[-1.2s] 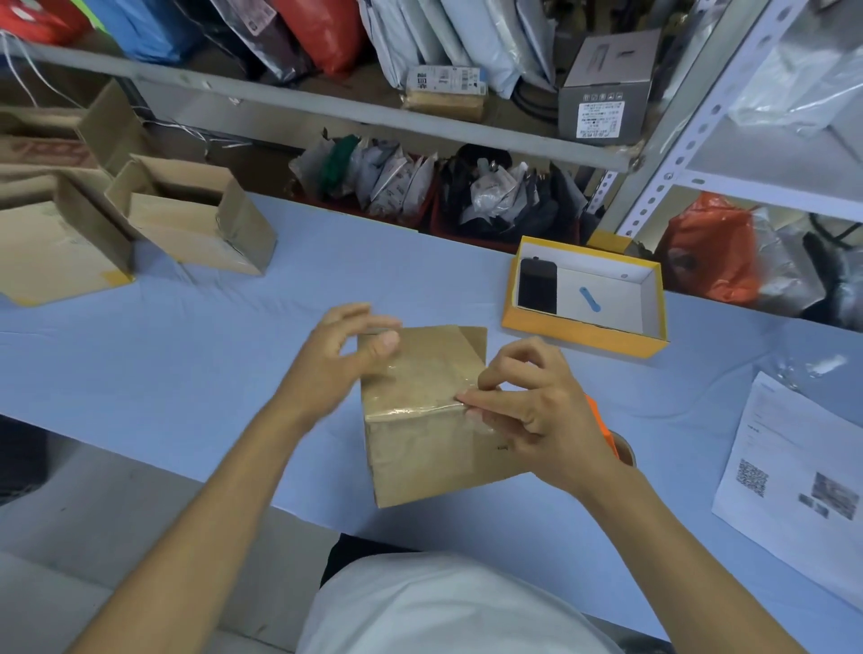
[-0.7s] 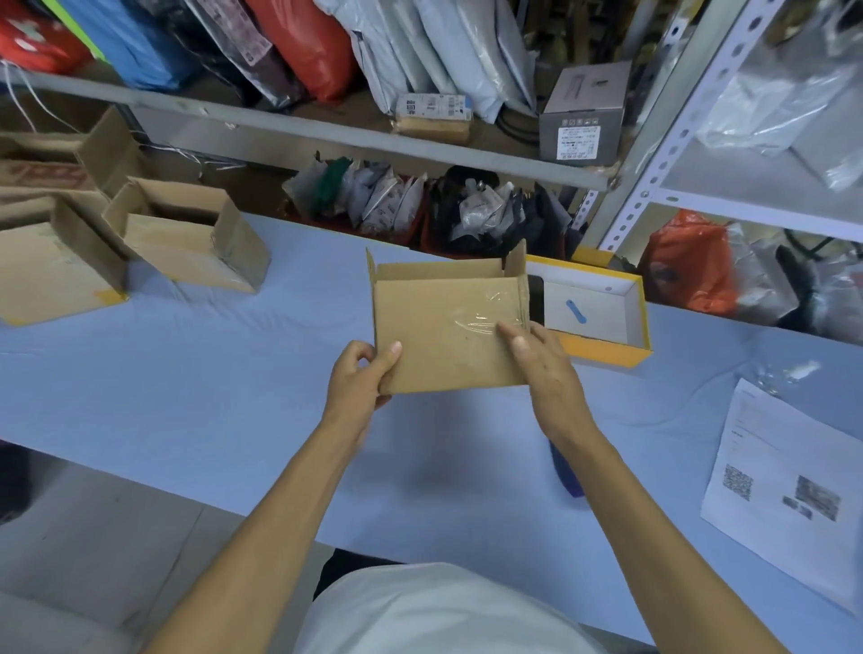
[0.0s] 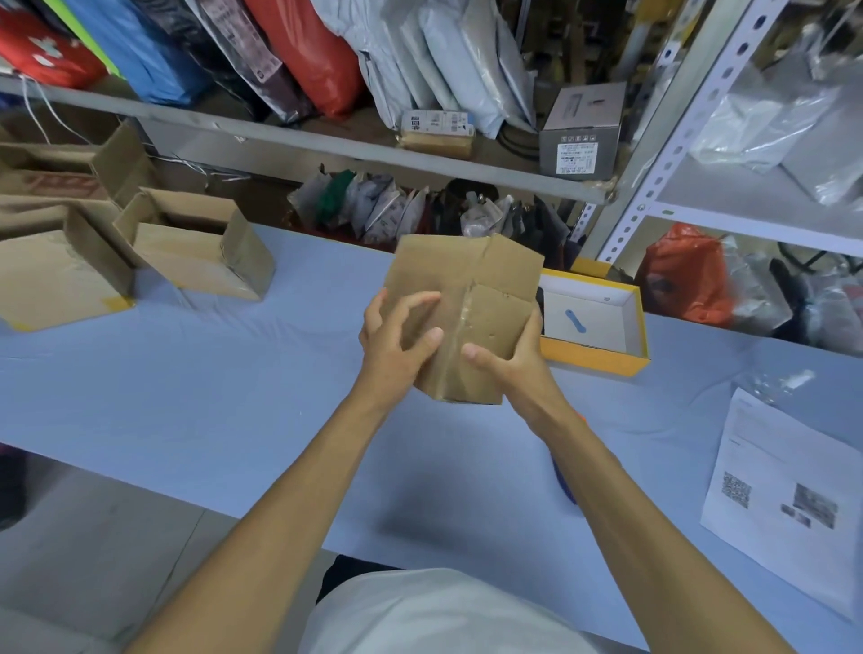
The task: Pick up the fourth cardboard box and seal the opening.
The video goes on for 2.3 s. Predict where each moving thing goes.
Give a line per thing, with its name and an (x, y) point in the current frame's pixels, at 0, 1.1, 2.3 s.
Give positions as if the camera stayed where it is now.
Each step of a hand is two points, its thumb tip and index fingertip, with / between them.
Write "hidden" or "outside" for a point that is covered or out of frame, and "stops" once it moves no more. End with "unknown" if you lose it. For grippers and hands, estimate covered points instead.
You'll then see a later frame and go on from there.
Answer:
small brown cardboard box: (462, 316) (160, 327) (152, 284)
left hand: (442, 329)/(434, 293) (122, 366)/(64, 309) (107, 318)/(95, 289)
right hand: (462, 346)/(512, 291) (219, 342)/(208, 265) (159, 331)/(179, 315)

